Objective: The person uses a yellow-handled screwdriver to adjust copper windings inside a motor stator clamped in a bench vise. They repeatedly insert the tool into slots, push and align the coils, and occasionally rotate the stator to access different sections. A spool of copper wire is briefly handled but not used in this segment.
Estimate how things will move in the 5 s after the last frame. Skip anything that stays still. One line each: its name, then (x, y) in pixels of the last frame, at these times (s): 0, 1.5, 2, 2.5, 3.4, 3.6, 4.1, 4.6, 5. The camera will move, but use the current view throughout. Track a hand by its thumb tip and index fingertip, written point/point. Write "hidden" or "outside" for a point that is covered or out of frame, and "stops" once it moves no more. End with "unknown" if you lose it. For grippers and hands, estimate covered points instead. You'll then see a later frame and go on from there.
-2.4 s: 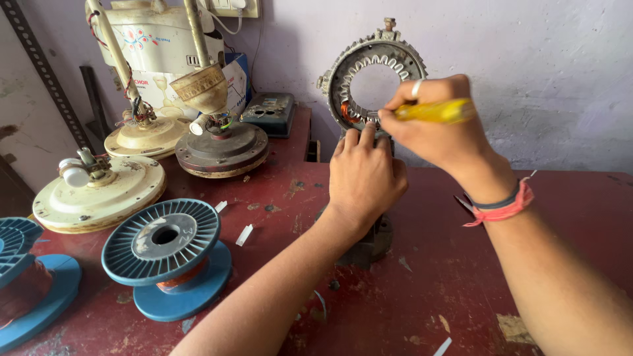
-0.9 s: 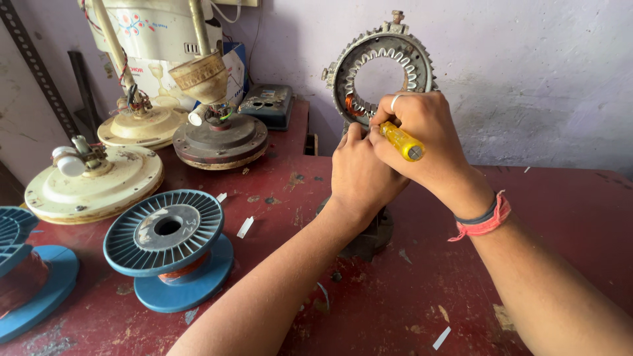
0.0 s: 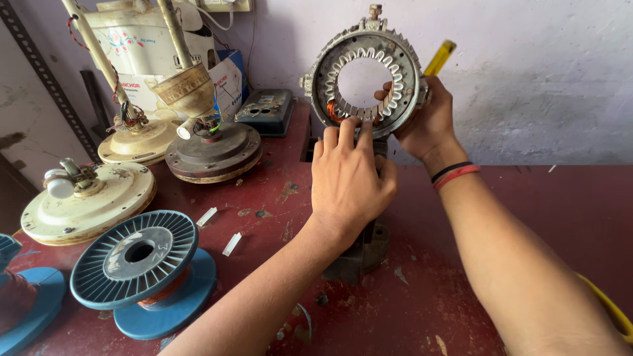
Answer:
yellow-handled screwdriver: (432, 69) (413, 116) (418, 92) (411, 115) (412, 118) (411, 117) (409, 120) (397, 159) (396, 163)
left hand: (382, 160)/(367, 126) (383, 156)/(373, 120) (383, 157)/(372, 134) (378, 154)/(367, 143) (367, 149)/(371, 115) (366, 150)/(372, 117) (362, 151)/(371, 122) (349, 123)/(310, 122) (354, 112)/(324, 94)
right hand: (426, 75)/(391, 79) (445, 89)/(377, 103) (375, 121)/(378, 117) (374, 122)/(377, 110) (373, 126)/(377, 107) (375, 126)/(381, 109) (373, 125)/(382, 110) (375, 118)/(378, 101) (373, 123)/(376, 101)

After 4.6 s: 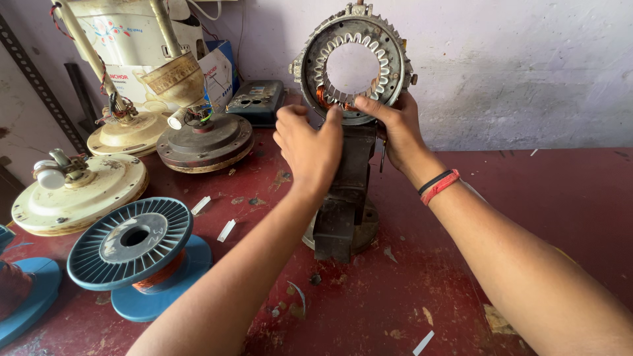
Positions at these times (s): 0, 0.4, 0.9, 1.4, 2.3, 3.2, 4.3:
yellow-handled screwdriver: (385, 143) (383, 148) (377, 127) (373, 141) hidden (501, 14) (359, 36)
left hand: (338, 109)/(300, 108) (342, 97)/(313, 81) (340, 107)/(330, 79) (339, 108)/(334, 79) (343, 107)/(335, 86) (344, 110)/(339, 92) (338, 104)/(335, 84)
right hand: (362, 102)/(366, 87) (360, 108)/(364, 87) (364, 92)/(367, 81) (360, 106)/(361, 86) (358, 105)/(362, 86) outside (327, 25)/(355, 28)

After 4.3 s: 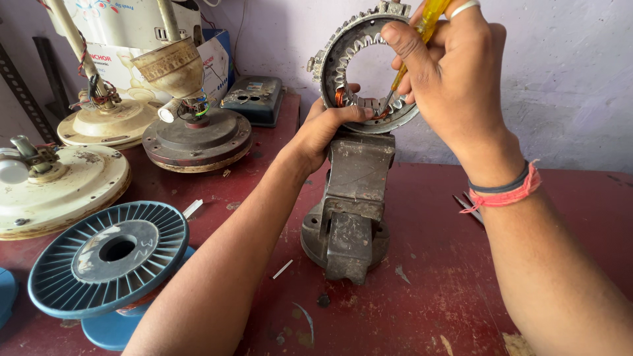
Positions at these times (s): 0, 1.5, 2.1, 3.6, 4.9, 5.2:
yellow-handled screwdriver: (418, 42) (417, 47) (417, 57) (419, 58) (441, 100) (435, 100)
right hand: (387, 25)/(412, 32) (397, 30)/(417, 28) (407, 10)/(417, 11) (417, 20)/(417, 35) (387, 106)/(444, 74) (388, 112)/(437, 68)

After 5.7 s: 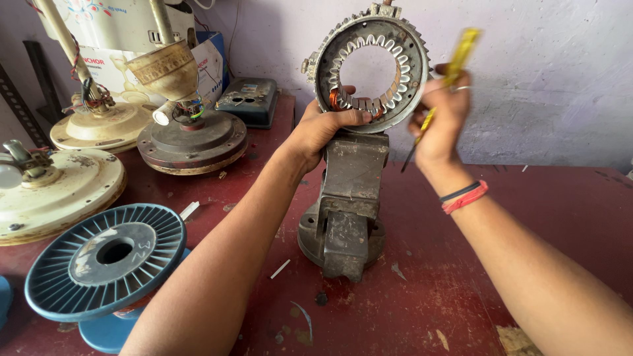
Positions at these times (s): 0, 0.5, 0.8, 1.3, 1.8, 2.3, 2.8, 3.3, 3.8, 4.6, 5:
yellow-handled screwdriver: (440, 99) (459, 40) (429, 50) (426, 52) (424, 53) (443, 49) (424, 99) (422, 110) (420, 121) (425, 135) (487, 124)
left hand: (365, 118)/(352, 91) (366, 117)/(353, 89) (366, 116)/(353, 89) (366, 116)/(352, 88) (365, 116)/(353, 89) (366, 117)/(353, 92) (364, 118)/(352, 82) (367, 116)/(354, 91) (368, 113)/(357, 90) (375, 190)/(337, 152) (395, 203)/(323, 132)
right hand: (429, 88)/(437, 73) (502, 2)/(476, 34) (430, 16)/(426, 32) (420, 19)/(422, 38) (418, 20)/(428, 28) (454, 9)/(448, 29) (453, 71)/(418, 65) (381, 110)/(385, 92) (384, 109)/(393, 99) (398, 114)/(402, 121) (550, 69)/(492, 93)

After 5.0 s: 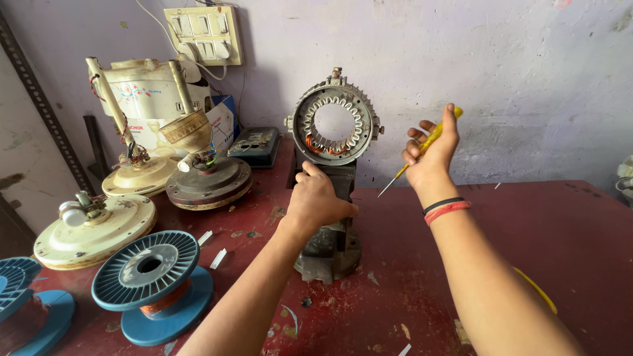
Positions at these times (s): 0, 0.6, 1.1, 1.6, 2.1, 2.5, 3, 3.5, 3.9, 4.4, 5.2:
yellow-handled screwdriver: (423, 147) (460, 119) (427, 157) (418, 168) (346, 204) (303, 207) (364, 118) (412, 185) (399, 212) (394, 210) (394, 210)
round metal motor stator: (333, 123) (347, 123) (341, 123) (345, 125) (331, 135) stops
dark metal bench vise: (332, 222) (324, 206) (325, 207) (328, 208) (327, 217) (331, 212) (333, 213) (327, 215) stops
left hand: (356, 214)/(299, 165) (305, 210)/(323, 155) (301, 205)/(310, 159) (303, 207)/(311, 163) (293, 185)/(287, 169) (295, 207)/(305, 179) (306, 164)/(293, 119) (318, 173)/(311, 134) (305, 166)/(317, 147) (305, 169)/(315, 140) (316, 170)/(317, 152)
right hand: (455, 104)/(424, 124) (459, 82)/(460, 96) (397, 157)/(401, 160) (392, 187)/(390, 180) (335, 232)/(335, 228) (279, 213)/(277, 206) (332, 131)/(348, 150) (386, 173)/(390, 182) (380, 219)/(391, 209) (352, 181)/(354, 176) (324, 178)/(326, 175)

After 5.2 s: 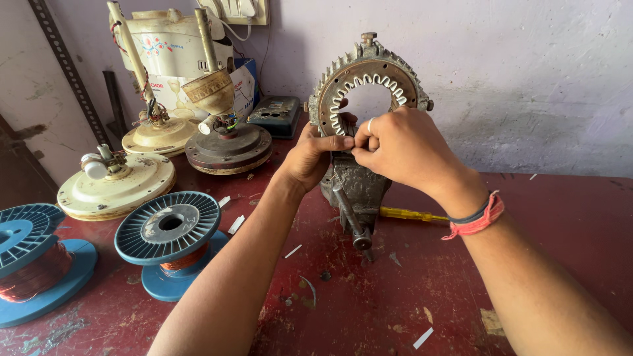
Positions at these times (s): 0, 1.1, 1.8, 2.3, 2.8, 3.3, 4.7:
yellow-handled screwdriver: (425, 217) (425, 217) (425, 217) (425, 217) (425, 217) (425, 217) (419, 78)
left hand: (348, 142)/(350, 124) (348, 144)/(351, 124) (344, 141)/(352, 120) (328, 140)/(345, 116) (344, 135)/(346, 119) (351, 142)/(347, 112) (347, 150)/(347, 121)
right hand: (358, 151)/(360, 148) (360, 172)/(358, 124) (352, 167)/(361, 124) (354, 154)/(357, 132) (367, 156)/(368, 153) (428, 195)/(427, 176) (409, 59)/(425, 22)

